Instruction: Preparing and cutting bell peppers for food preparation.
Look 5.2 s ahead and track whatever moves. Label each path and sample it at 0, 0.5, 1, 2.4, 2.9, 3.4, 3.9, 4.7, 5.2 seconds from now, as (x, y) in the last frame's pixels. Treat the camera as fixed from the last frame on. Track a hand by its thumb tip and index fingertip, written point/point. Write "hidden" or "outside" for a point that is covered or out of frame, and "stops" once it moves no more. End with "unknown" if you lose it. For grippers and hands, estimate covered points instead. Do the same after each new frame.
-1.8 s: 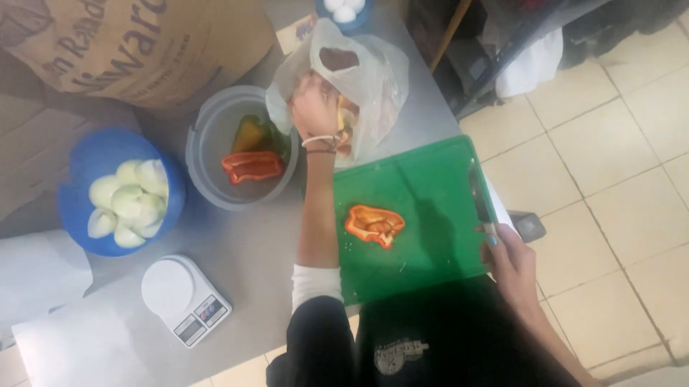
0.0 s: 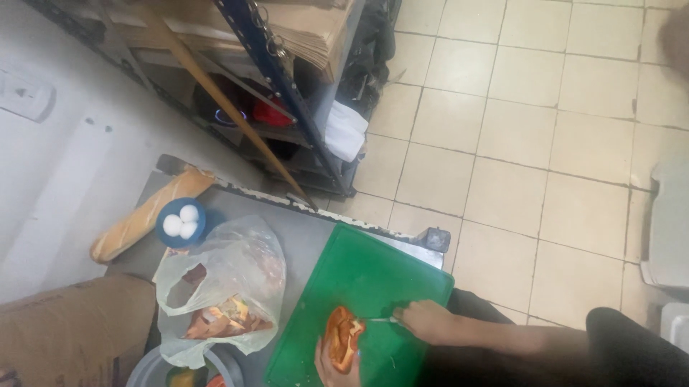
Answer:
orange-red bell pepper half: (343, 338) (341, 349) (338, 361) (317, 358) (320, 352) (325, 351) (321, 348) (313, 363) (311, 358)
small kitchen knife: hidden (382, 323) (383, 343) (373, 316) (376, 321) (388, 331) (351, 337) (289, 312) (371, 330)

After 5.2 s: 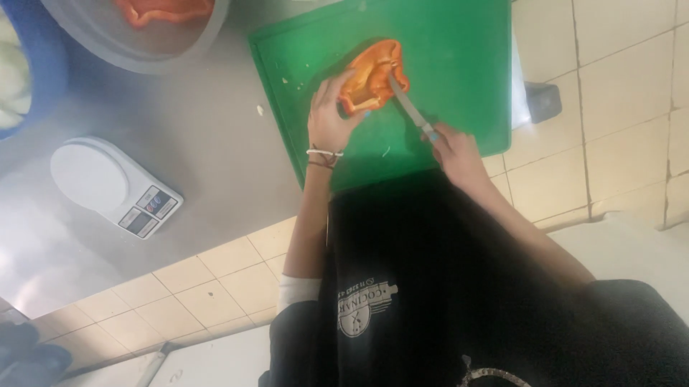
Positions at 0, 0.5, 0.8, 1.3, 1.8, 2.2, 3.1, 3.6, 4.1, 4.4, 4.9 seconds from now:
orange-red bell pepper half: (374, 77) (377, 81) (381, 81) (377, 82) (379, 77) (371, 82) (374, 83) (363, 79) (354, 82) (370, 70) (372, 71)
small kitchen knife: (416, 114) (409, 131) (403, 127) (398, 133) (399, 128) (391, 142) (398, 148) (396, 144) (393, 148) (393, 141) (394, 138)
left hand: (371, 117)/(358, 74) (372, 117)/(356, 76) (374, 123)/(359, 85) (359, 127)/(360, 90) (360, 125)/(361, 92) (363, 127)/(360, 92) (363, 122)/(357, 95) (356, 120)/(349, 95) (352, 123)/(344, 102) (364, 104)/(347, 88) (375, 107)/(366, 102)
right hand: (436, 132)/(434, 127) (429, 146)/(428, 143) (421, 139)/(416, 150) (417, 148)/(415, 141) (416, 139)/(409, 152) (408, 147)/(401, 161) (418, 155)/(408, 169) (412, 147)/(402, 162) (406, 153)/(394, 165) (402, 149)/(392, 163) (412, 148)/(404, 156)

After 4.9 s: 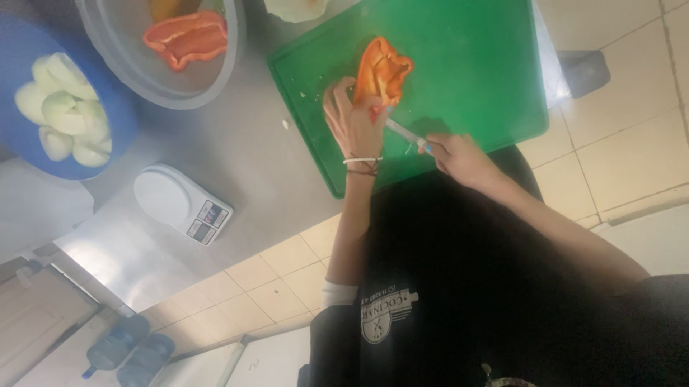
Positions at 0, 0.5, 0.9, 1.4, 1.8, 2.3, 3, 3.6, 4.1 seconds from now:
orange-red bell pepper half: (382, 74) (368, 81) (376, 70) (374, 75) (342, 82) (346, 72) (376, 69) (325, 57) (191, 49)
small kitchen knife: (412, 137) (438, 108) (461, 103) (458, 94) (466, 91) (468, 90) (477, 85) (472, 84) (469, 83)
left hand: (388, 109)/(379, 106) (328, 11)/(316, 18) (398, 99)/(395, 82) (351, 89)/(335, 63) (356, 104)/(350, 89) (350, 85)/(333, 44) (362, 97)/(352, 68) (333, 89)/(326, 65) (190, 73)/(181, 45)
right hand: (431, 145)/(425, 153) (463, 137)/(454, 138) (481, 126)/(472, 125) (478, 119)/(474, 116) (483, 106)/(478, 98) (480, 113)/(477, 104) (487, 110)/(486, 104) (488, 116)/(478, 113) (488, 112)/(478, 108)

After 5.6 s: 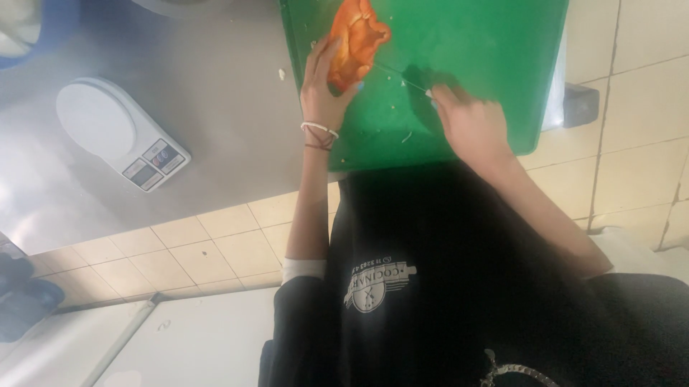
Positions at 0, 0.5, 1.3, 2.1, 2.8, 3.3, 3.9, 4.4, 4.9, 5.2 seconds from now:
orange-red bell pepper half: (355, 41) (352, 41) (341, 37) (347, 56) (356, 84) (373, 95) (382, 94) (383, 90) (381, 89) (378, 83)
small kitchen knife: (413, 84) (405, 94) (400, 81) (420, 75) (410, 109) (412, 131) (407, 126) (406, 129) (398, 133) (399, 131)
left hand: (359, 87)/(339, 41) (354, 92)/(327, 46) (353, 78)/(327, 37) (354, 87)/(331, 47) (344, 87)/(325, 57) (378, 114)/(352, 86) (371, 120)/(358, 100) (372, 121)/(356, 101) (366, 122)/(356, 96) (368, 120)/(354, 93)
right hand: (435, 104)/(436, 96) (426, 114)/(425, 102) (430, 84)/(428, 72) (425, 100)/(424, 94) (426, 120)/(429, 117) (433, 144)/(433, 142) (424, 143)/(425, 158) (427, 141)/(428, 152) (413, 146)/(410, 162) (414, 145)/(411, 161)

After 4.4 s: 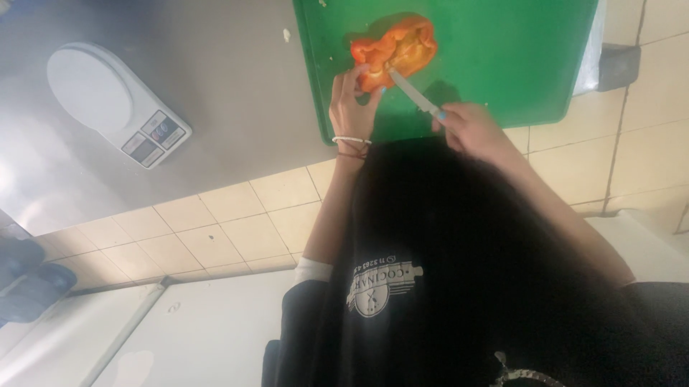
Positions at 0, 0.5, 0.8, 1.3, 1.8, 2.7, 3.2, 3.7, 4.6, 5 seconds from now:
orange-red bell pepper half: (395, 53) (394, 52) (390, 45) (387, 40) (391, 43) (382, 54) (380, 50) (378, 47) (397, 39) (403, 49)
small kitchen knife: (420, 98) (410, 103) (412, 100) (411, 98) (406, 101) (428, 79) (424, 63) (425, 64) (464, 53) (489, 36)
left hand: (382, 89)/(366, 66) (376, 90)/(366, 61) (378, 89)/(363, 57) (379, 88)/(364, 59) (379, 87)/(365, 56) (375, 80)/(381, 66) unknown
right hand: (443, 110)/(443, 123) (427, 117)/(424, 134) (428, 115)/(425, 133) (432, 113)/(429, 133) (426, 110)/(423, 127) (452, 84)/(447, 83) (439, 86)/(436, 85) (442, 88)/(437, 89) (480, 82)/(474, 86) (506, 69)/(495, 75)

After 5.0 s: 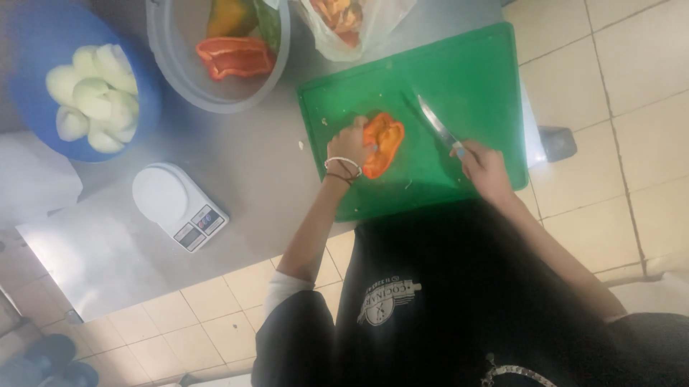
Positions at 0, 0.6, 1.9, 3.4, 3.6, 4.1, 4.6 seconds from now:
orange-red bell pepper half: (381, 144) (249, 23) (249, 23) (249, 23) (249, 23) (249, 23) hidden
small kitchen knife: (442, 130) (457, 133) (451, 139) (403, 140) (413, 142) (400, 128) (403, 123)
green-yellow bell pepper half: (243, 18) (229, 15) hidden (379, 134) (390, 134) (391, 127) (391, 123)
left hand: (373, 144)/(365, 120) (214, 12)/outside unknown
right hand: (460, 151)/(454, 155) (471, 152)/(464, 156) (459, 161)/(458, 154) (425, 169)/(418, 155) (426, 168)/(421, 158) (426, 151)/(429, 147) (417, 139)/(419, 133)

